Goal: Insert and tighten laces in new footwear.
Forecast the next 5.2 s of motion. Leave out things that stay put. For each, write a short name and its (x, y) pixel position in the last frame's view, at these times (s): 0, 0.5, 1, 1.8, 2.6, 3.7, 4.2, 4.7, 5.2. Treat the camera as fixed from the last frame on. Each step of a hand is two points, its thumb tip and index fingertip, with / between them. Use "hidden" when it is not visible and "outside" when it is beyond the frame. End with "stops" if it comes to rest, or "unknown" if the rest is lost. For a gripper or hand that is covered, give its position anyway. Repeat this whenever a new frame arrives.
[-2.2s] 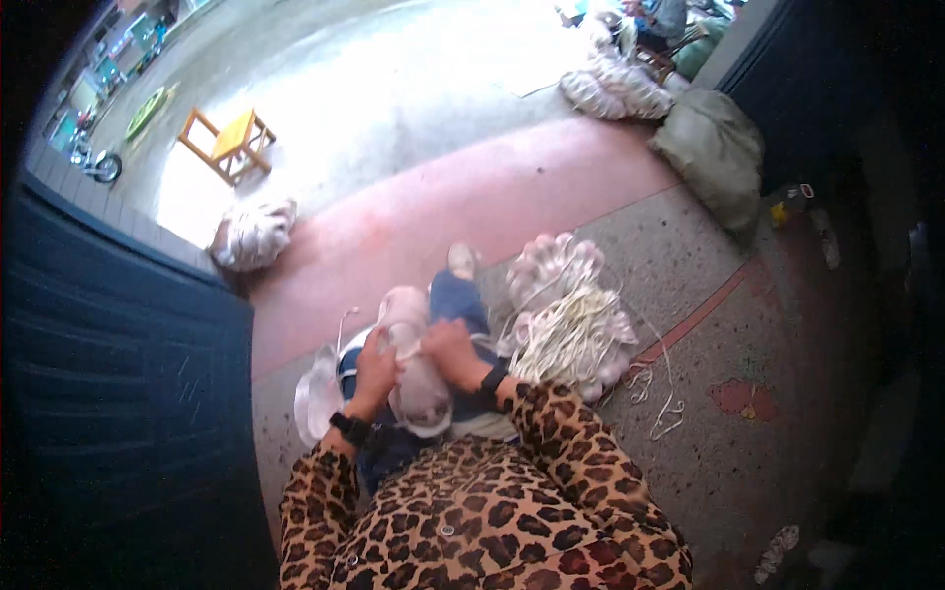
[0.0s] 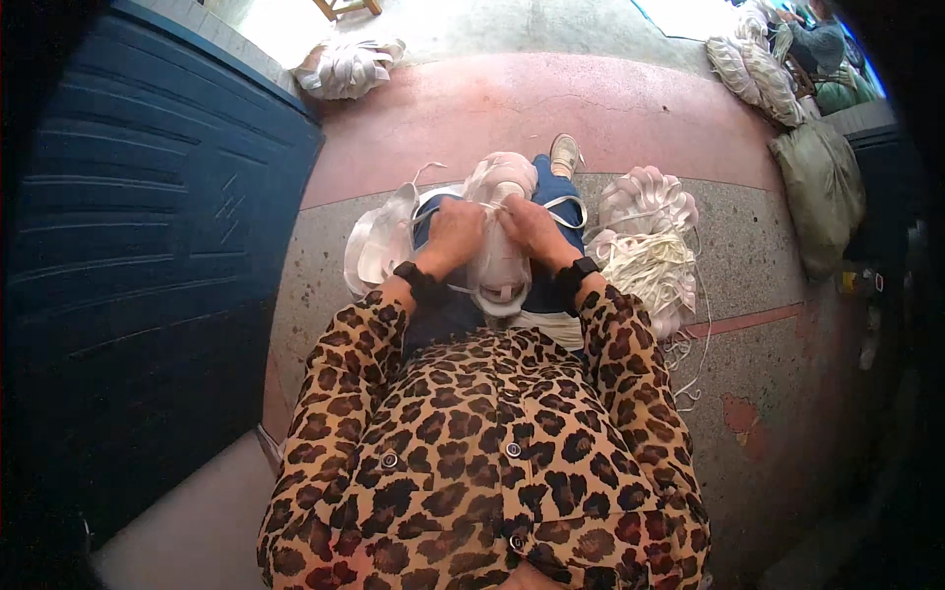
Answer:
white shoelace: (493, 209) (500, 218) (526, 213) (536, 222) (508, 221) (689, 208) (707, 197) (682, 177) (490, 233)
left hand: (482, 219)/(473, 225) (489, 223)/(476, 225) (478, 239)/(478, 233) (506, 274)/(512, 264) (505, 222)/(504, 226) (505, 194)/(514, 182) (508, 206)/(520, 195) (531, 242)/(538, 234) (211, 219)/(209, 231)
right hand: (501, 214)/(512, 212) (519, 211)/(518, 212) (489, 241)/(491, 240) (538, 302)/(535, 293) (513, 215)/(498, 216) (892, 250)/(888, 238) (890, 259)/(886, 253) (884, 223)/(881, 221) (747, 242)/(745, 231)

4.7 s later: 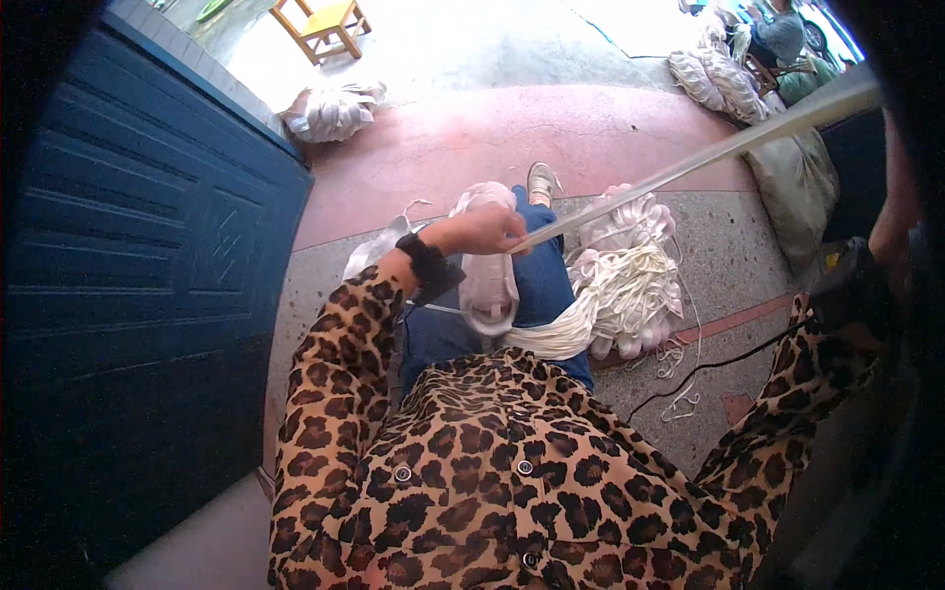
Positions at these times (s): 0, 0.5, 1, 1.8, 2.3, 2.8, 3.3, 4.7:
white shoelace: (657, 180) (481, 249) (494, 244) (492, 242) (493, 238) (497, 241) (533, 214) (491, 252)
left hand: (521, 256)/(527, 249) (206, 248)/(205, 259) (466, 244)/(463, 251) (465, 252)/(462, 259) (476, 252)/(468, 249) (482, 234)/(477, 234) (528, 209)/(523, 191) (451, 261)/(452, 260)
right hand: (856, 189)/(852, 188) (727, 236)/(724, 226) (528, 261)/(527, 257) (514, 257)/(519, 251) (509, 263)/(522, 261) (514, 266)/(515, 259) (506, 264)/(505, 262) (490, 278)/(494, 276)

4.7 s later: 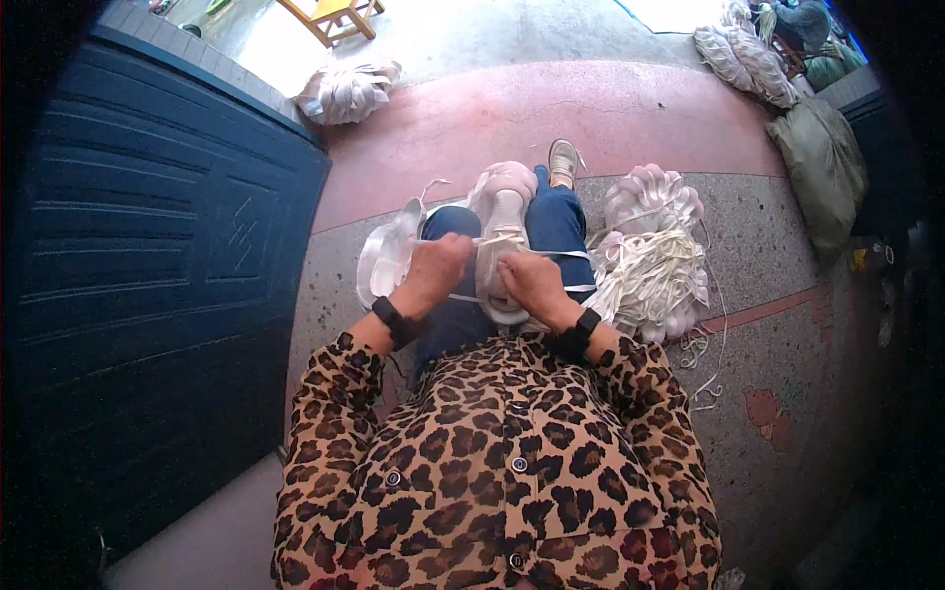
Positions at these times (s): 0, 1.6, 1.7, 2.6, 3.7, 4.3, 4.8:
white shoelace: (502, 242) (602, 207) (594, 216) (506, 235) (506, 237) (526, 236) (528, 212)
left hand: (461, 252)/(463, 250) (531, 255)/(535, 255) (517, 237)/(520, 240) (474, 250)/(474, 259) (487, 252)/(471, 247) (512, 247)/(506, 245) (527, 210)/(514, 209)

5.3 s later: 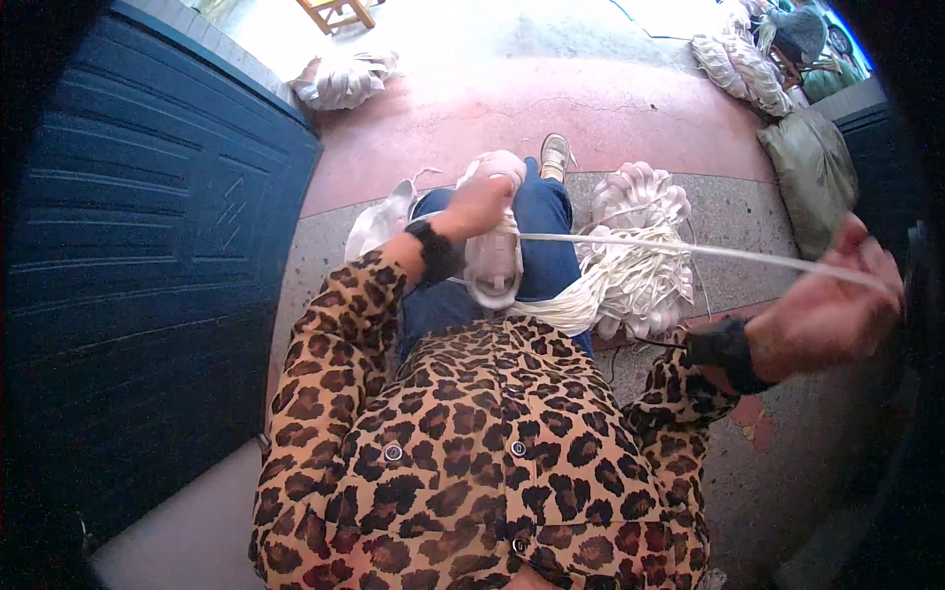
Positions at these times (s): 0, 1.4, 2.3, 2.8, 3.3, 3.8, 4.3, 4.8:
white shoelace: (591, 239) (566, 236) (494, 227) (486, 229) (491, 228) (491, 226) (497, 227) (500, 225)
left hand: (504, 201)/(506, 198) (473, 211)/(476, 203) (350, 110)/(346, 135) (432, 199)/(435, 208) (486, 249)/(480, 248) (487, 244)/(483, 244) (498, 246)/(494, 243) (503, 242)/(502, 226)
right hand: (888, 280)/(857, 245) (805, 257)/(801, 280) (694, 204)/(679, 189) (502, 276)/(506, 274) (499, 284)/(504, 288) (507, 262)/(502, 240) (521, 255)/(516, 223) (512, 243)/(511, 219)

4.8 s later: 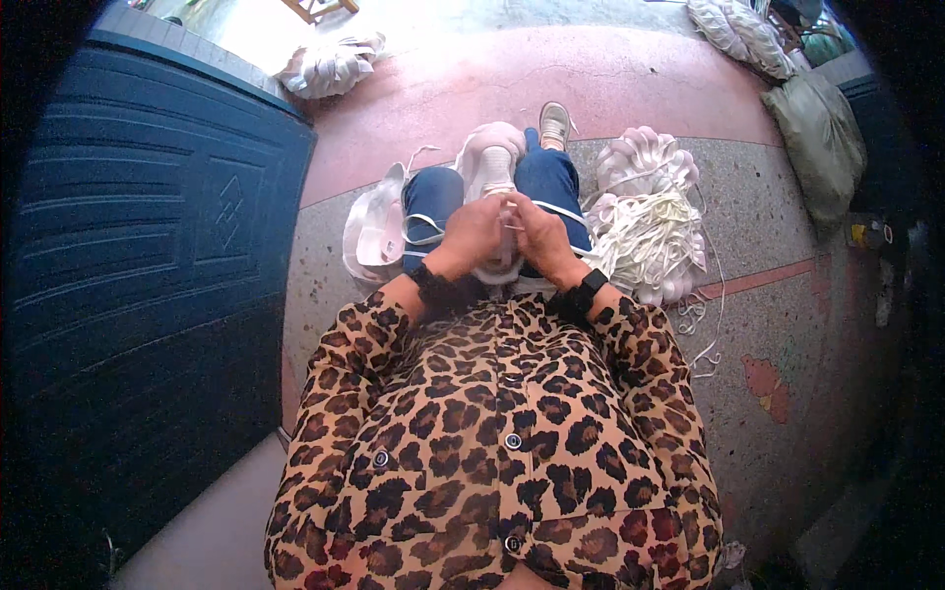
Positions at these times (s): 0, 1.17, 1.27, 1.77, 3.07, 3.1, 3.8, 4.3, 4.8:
left hand: (504, 220)/(503, 203) (489, 266)/(494, 259) (486, 265)/(496, 255) (487, 255)/(500, 244) (301, 266)/(301, 256) (309, 252)/(309, 244) (475, 218)/(470, 215) (476, 222)/(467, 222) (479, 211)/(473, 221)
right hand: (514, 219)/(511, 195) (512, 225)/(514, 221) (512, 225)/(513, 223) (502, 221)/(499, 212) (714, 253)/(712, 249) (713, 241)/(711, 237) (517, 217)/(508, 195) (521, 225)/(524, 214) (522, 229)/(529, 231)

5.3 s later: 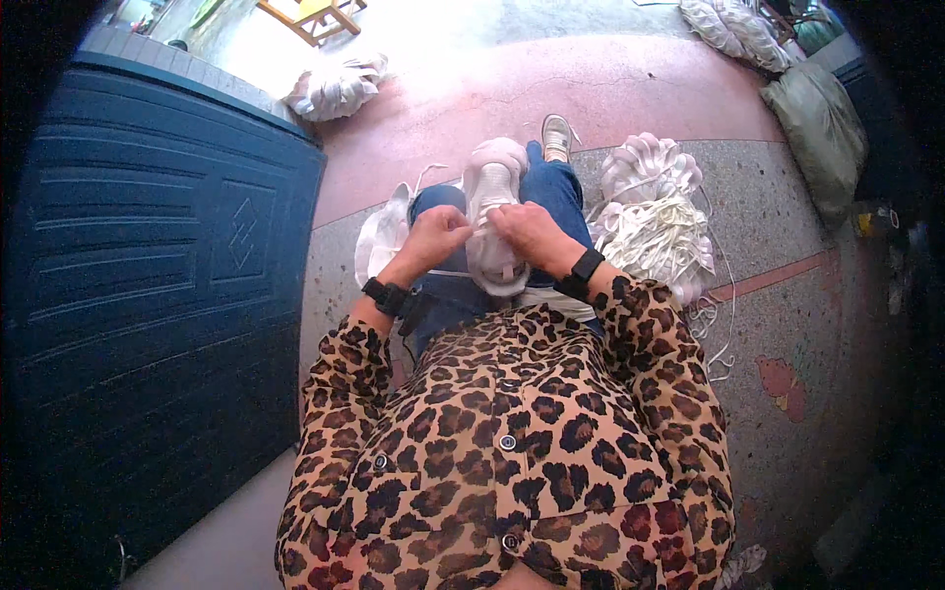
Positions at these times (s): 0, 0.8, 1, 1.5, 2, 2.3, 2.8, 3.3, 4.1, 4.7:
white shoelace: (490, 220) (509, 219) (515, 213) (491, 220) (492, 219) (488, 227) (498, 218) stops
left hand: (468, 233)/(463, 230) (505, 228)/(501, 228) (517, 222)/(508, 218) (475, 216)/(465, 214) (464, 251)/(458, 251) (410, 251)/(413, 246) (464, 236)/(460, 236) (484, 236)/(483, 229) (498, 231)/(480, 226) (478, 225)/(475, 225)
right hand: (501, 232)/(496, 217) (518, 223)/(520, 208) (519, 214)/(519, 201) (512, 220)/(503, 211) (514, 228)/(510, 214) (519, 228)/(520, 218) (526, 239)/(529, 233) (514, 235)/(523, 227) (513, 228)/(527, 234) (541, 239)/(537, 215)

